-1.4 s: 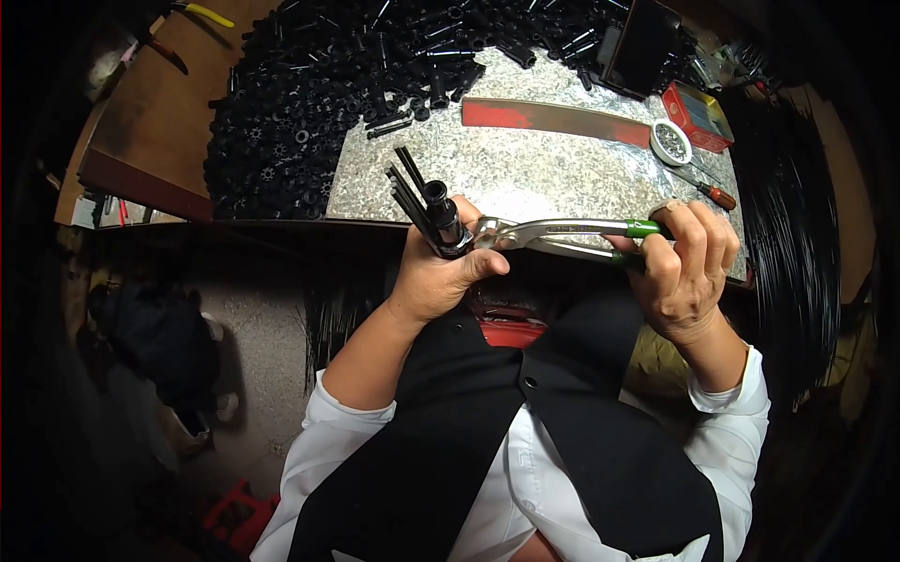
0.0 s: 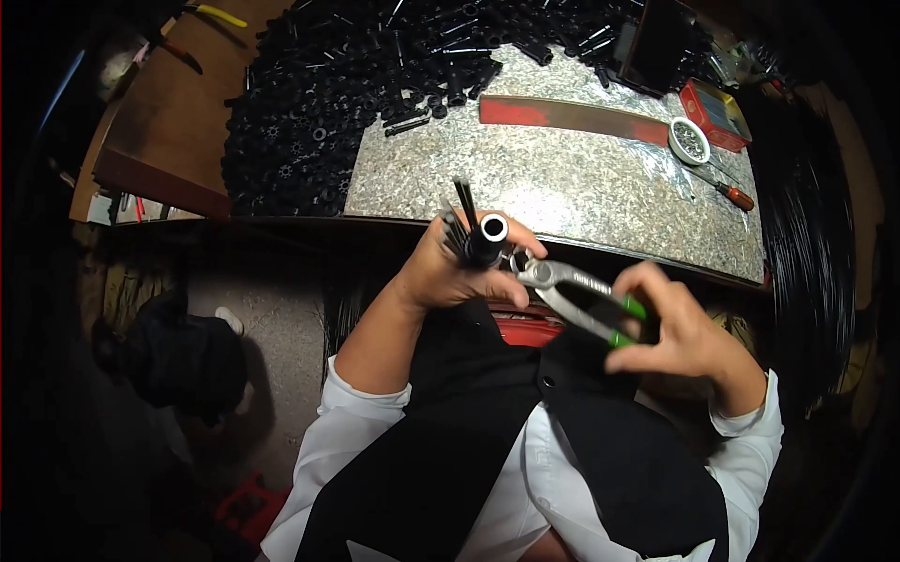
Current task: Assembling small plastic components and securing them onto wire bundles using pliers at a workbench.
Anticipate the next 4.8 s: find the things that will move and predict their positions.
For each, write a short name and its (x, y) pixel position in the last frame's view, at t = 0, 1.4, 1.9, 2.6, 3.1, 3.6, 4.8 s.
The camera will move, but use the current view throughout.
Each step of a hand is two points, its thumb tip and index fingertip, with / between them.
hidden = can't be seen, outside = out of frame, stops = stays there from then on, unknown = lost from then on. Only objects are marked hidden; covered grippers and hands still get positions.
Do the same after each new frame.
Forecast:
green-handled steel pliers: (577, 294) (573, 257) (663, 118) (634, 130) (612, 222) (614, 237) (533, 196)
bundle of black wire ribs with plastic runner: (471, 242) (466, 226) (455, 245) (456, 243) (495, 246) (497, 247) (434, 245)
left hand: (520, 327)/(534, 252) (531, 280)/(520, 218) (530, 283)/(509, 226) (530, 276)/(507, 217) (550, 299)/(525, 223) (537, 306)/(522, 226) (492, 321)/(493, 208)
right hand: (614, 362)/(620, 302) (610, 273)/(617, 266) (686, 148)/(691, 142) (630, 162)/(633, 160) (531, 258)/(531, 256) (524, 264)/(522, 261) (517, 293)/(525, 253)

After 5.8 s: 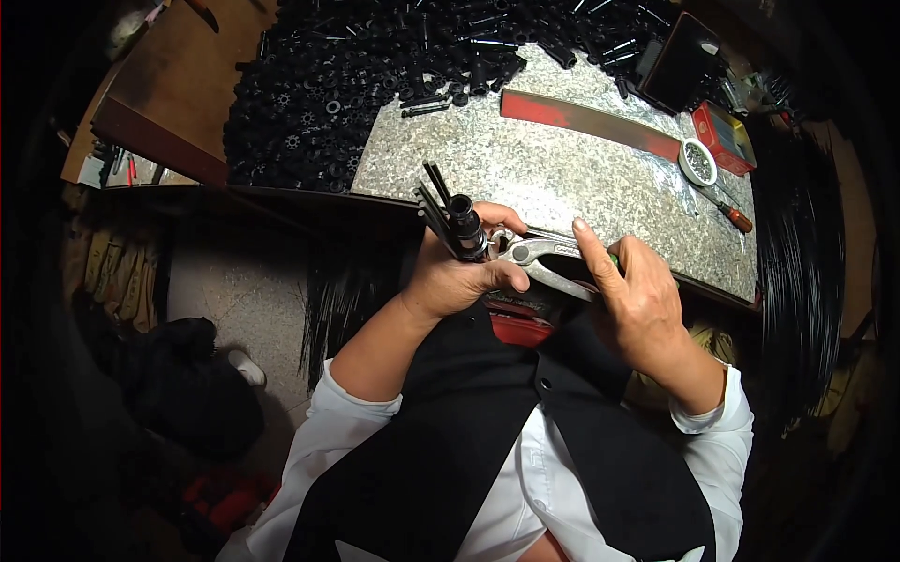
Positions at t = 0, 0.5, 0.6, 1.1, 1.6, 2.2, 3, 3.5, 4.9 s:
green-handled steel pliers: (557, 264) (561, 264) (559, 266) (570, 285) (638, 223) (656, 230) stops
bundle of black wire ribs with plastic runner: (456, 225) (467, 220) (463, 220) (475, 243) (463, 165) (520, 219) (561, 276) (581, 257) (593, 224)
left hand: (529, 295)/(519, 227) (538, 284)/(522, 229) (534, 286)/(518, 228) (539, 290)/(523, 258) (521, 191)/(493, 216) (395, 159)/(471, 169) (674, 149)/(625, 96) (674, 167)/(650, 163) (396, 101)/(384, 93)
right hand: (610, 285)/(580, 223) (607, 297)/(579, 232) (604, 296)/(577, 230) (620, 302)/(586, 253) (649, 260)/(652, 203) (744, 313)/(708, 227) (540, 311)/(548, 294) (687, 178)/(648, 146) (621, 176)/(609, 147)

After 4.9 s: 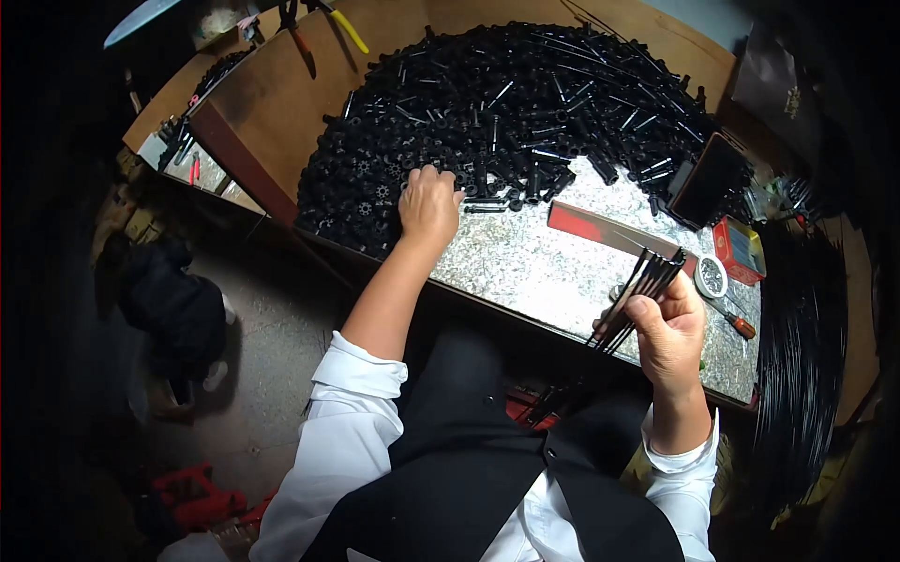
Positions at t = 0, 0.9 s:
bundle of black wire ribs with plastic runner: (607, 334) (582, 334)
left hand: (459, 194)/(449, 185) (553, 243)/(560, 201)
right hand: (634, 298)/(630, 272) (585, 295)/(579, 279)

